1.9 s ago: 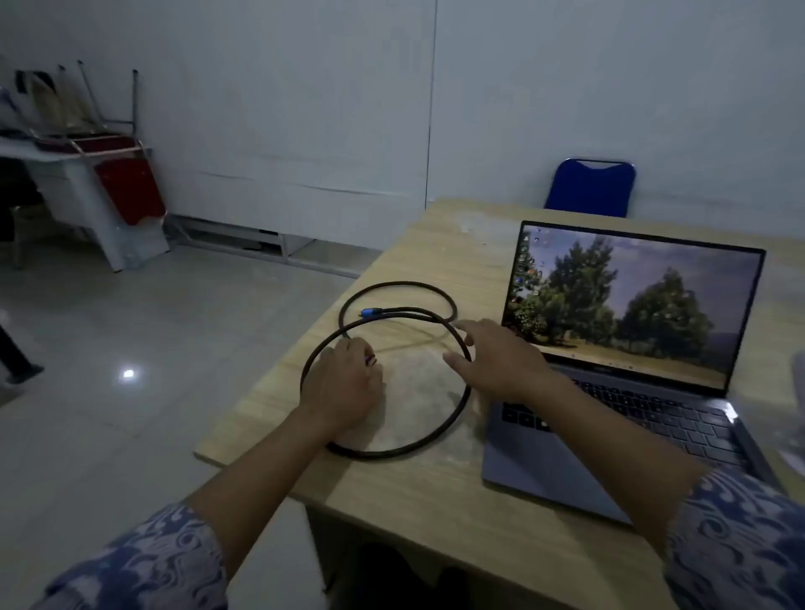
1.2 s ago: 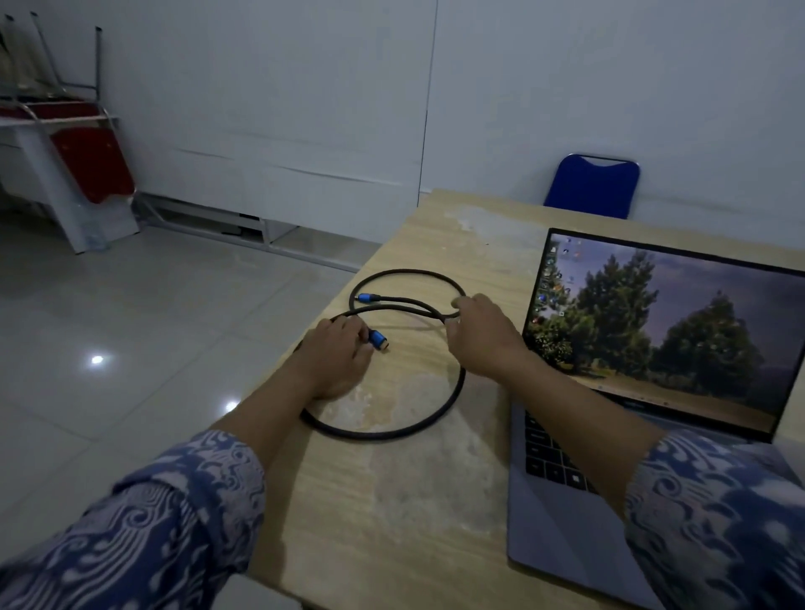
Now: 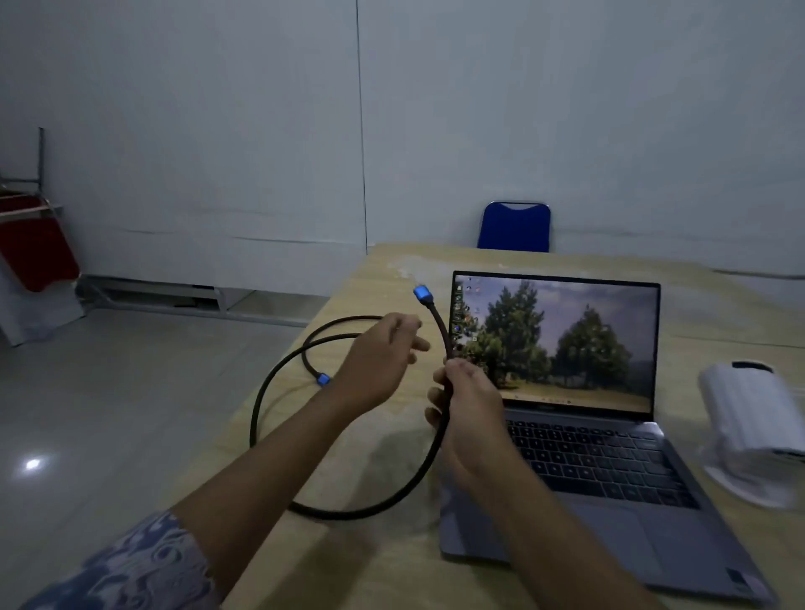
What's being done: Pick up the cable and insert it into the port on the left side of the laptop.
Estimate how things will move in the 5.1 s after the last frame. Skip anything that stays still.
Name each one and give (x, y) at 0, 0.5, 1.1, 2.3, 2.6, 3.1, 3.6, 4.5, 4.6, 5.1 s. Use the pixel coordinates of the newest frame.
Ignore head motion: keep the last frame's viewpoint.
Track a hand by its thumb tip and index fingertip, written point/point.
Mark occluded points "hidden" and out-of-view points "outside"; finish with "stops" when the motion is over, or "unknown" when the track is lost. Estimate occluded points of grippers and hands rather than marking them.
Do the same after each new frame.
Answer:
black HDMI cable with blue plugs: (274, 371) (295, 377) (315, 401) (290, 357) (291, 345) (285, 345) (303, 315) (295, 291) (300, 288) (333, 281)
left hand: (412, 317)/(423, 328) (519, 360)/(522, 365) (548, 475)/(551, 494) (460, 430)/(468, 435) (458, 443)/(462, 448) (451, 437)/(446, 465) (437, 432)/(414, 456) (346, 395)/(304, 388) (343, 390)/(315, 384) (344, 367)/(335, 356)
right hand: (449, 365)/(437, 364) (548, 400)/(528, 406) (615, 356)/(595, 354) (664, 393)/(624, 398) (664, 402)/(631, 407) (506, 442)/(501, 473) (506, 446)/(491, 459) (486, 429)/(473, 437) (471, 430)/(460, 439) (449, 422)/(443, 419)

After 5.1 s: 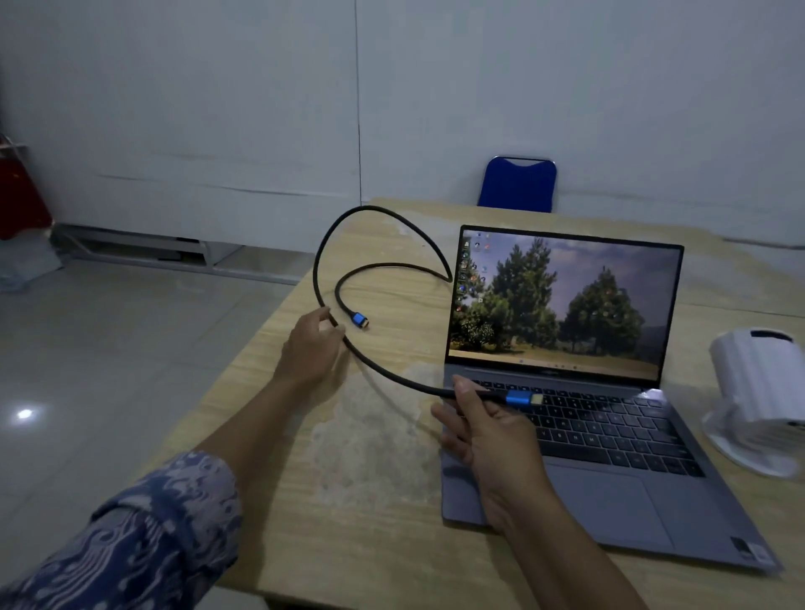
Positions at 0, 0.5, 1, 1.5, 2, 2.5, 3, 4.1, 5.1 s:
black HDMI cable with blue plugs: (330, 231) (329, 236) (318, 235) (327, 227) (316, 214) (297, 227) (293, 232) (296, 235) (293, 240)
left hand: (341, 325)/(332, 314) (411, 379)/(429, 381) (411, 386)/(404, 418) (398, 408)/(382, 443) (414, 366)/(413, 381) (411, 374)/(412, 379) (413, 380)/(413, 382) (418, 382)/(421, 381) (418, 377)/(421, 381)
right hand: (456, 385)/(448, 381) (425, 382)/(409, 396) (451, 404)/(447, 404) (396, 413)/(400, 412) (473, 436)/(481, 425) (460, 438)/(468, 438) (444, 447)/(460, 426) stops

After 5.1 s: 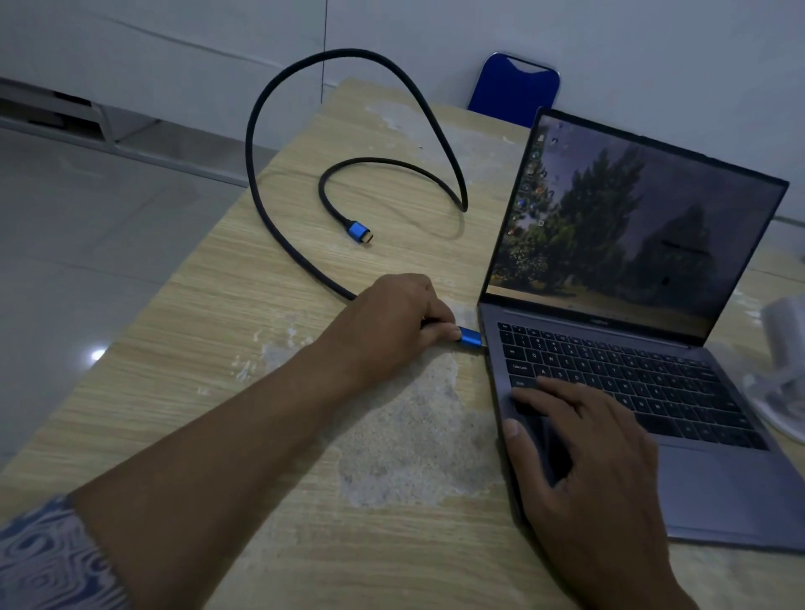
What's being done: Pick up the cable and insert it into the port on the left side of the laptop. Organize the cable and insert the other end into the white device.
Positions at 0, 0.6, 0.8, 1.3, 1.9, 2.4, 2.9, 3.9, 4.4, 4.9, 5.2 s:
black HDMI cable with blue plugs: (292, 69) (291, 65) (297, 62) (309, 60) (318, 58) (315, 60) (318, 59) (299, 53) (292, 46) (205, 21) (200, 35)
left hand: (459, 323)/(458, 327) (461, 333)/(466, 327) (465, 338)/(466, 333) (465, 337)/(467, 330) (467, 339)/(467, 332) (468, 338)/(469, 331) (468, 338)/(469, 330) (380, 244)/(387, 241) (309, 192)/(336, 200) (342, 191)/(360, 201) (316, 187)/(334, 186)
right hand: (513, 428)/(516, 393) (509, 426)/(510, 383) (511, 426)/(507, 382) (511, 427)/(506, 383) (508, 428)/(504, 383) (505, 429)/(504, 383) (503, 431)/(503, 383) (473, 380)/(475, 330) (426, 172)/(439, 168) (353, 216)/(326, 224) (340, 185)/(325, 194)

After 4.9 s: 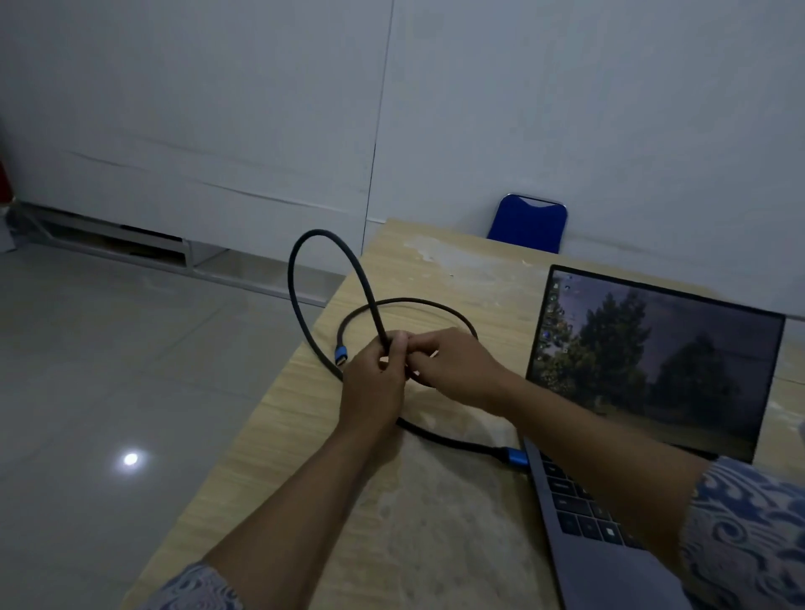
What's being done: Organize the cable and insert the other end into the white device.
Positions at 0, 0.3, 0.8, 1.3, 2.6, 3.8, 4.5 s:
black HDMI cable with blue plugs: (320, 233) (310, 235) (314, 232) (399, 153) (573, 212) (616, 184) (629, 302)
left hand: (399, 331)/(412, 336) (380, 327)/(391, 324) (386, 325)/(398, 327) (430, 349)/(449, 360) (476, 223)/(502, 203) (577, 203)/(593, 236) (627, 314)/(616, 301)
right hand: (407, 348)/(386, 355) (394, 321)/(382, 327) (359, 349)/(352, 343) (433, 190)/(431, 183) outside outside (605, 273)/(592, 294)

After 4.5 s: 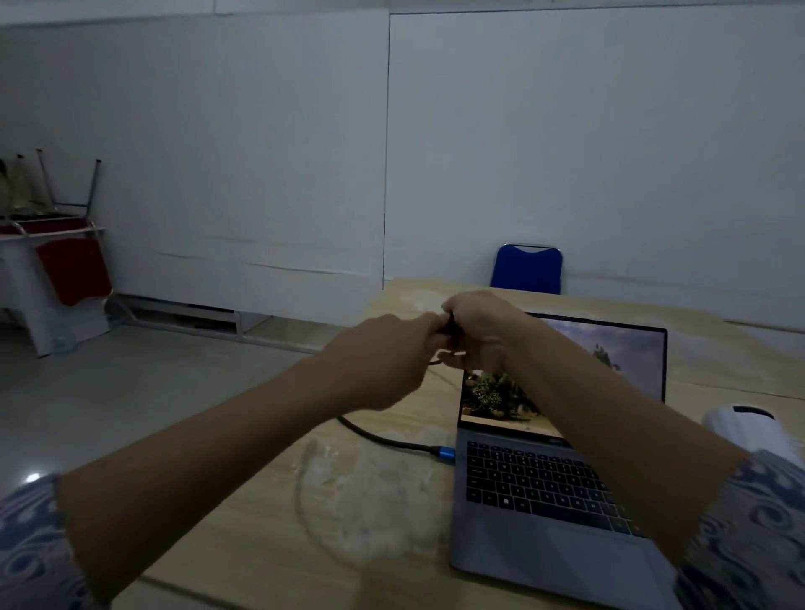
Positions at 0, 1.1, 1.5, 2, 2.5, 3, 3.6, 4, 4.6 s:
black HDMI cable with blue plugs: (449, 327) (496, 274) (626, 295) (737, 352) (732, 419) (704, 424) (740, 426) (750, 428) (763, 434)
left hand: (436, 334)/(439, 327) (411, 417)/(404, 431) (541, 428)/(532, 431) (695, 472)/(684, 467) (777, 552)/(767, 549) (784, 580)/(796, 580) (780, 563)/outside outside (802, 504)/(799, 495)
right hand: (446, 311)/(432, 324) (557, 268)/(539, 279) (688, 308)/(674, 304) outside outside outside outside outside outside

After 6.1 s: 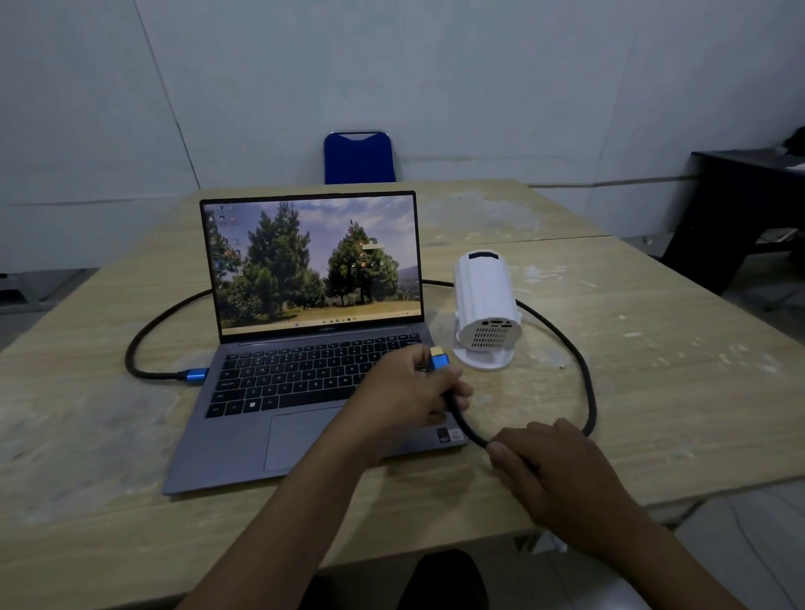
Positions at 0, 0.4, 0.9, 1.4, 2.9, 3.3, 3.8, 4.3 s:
left hand: (458, 364)/(458, 371) (472, 346)/(488, 360) (511, 378)/(514, 395) (516, 348)/(521, 362) (502, 285)/(447, 296) stops
right hand: (493, 440)/(501, 466) (524, 427)/(531, 456) (525, 452)/(545, 459) (509, 395)/(503, 394) (516, 350)/(505, 380) (512, 347)/(502, 377) stops

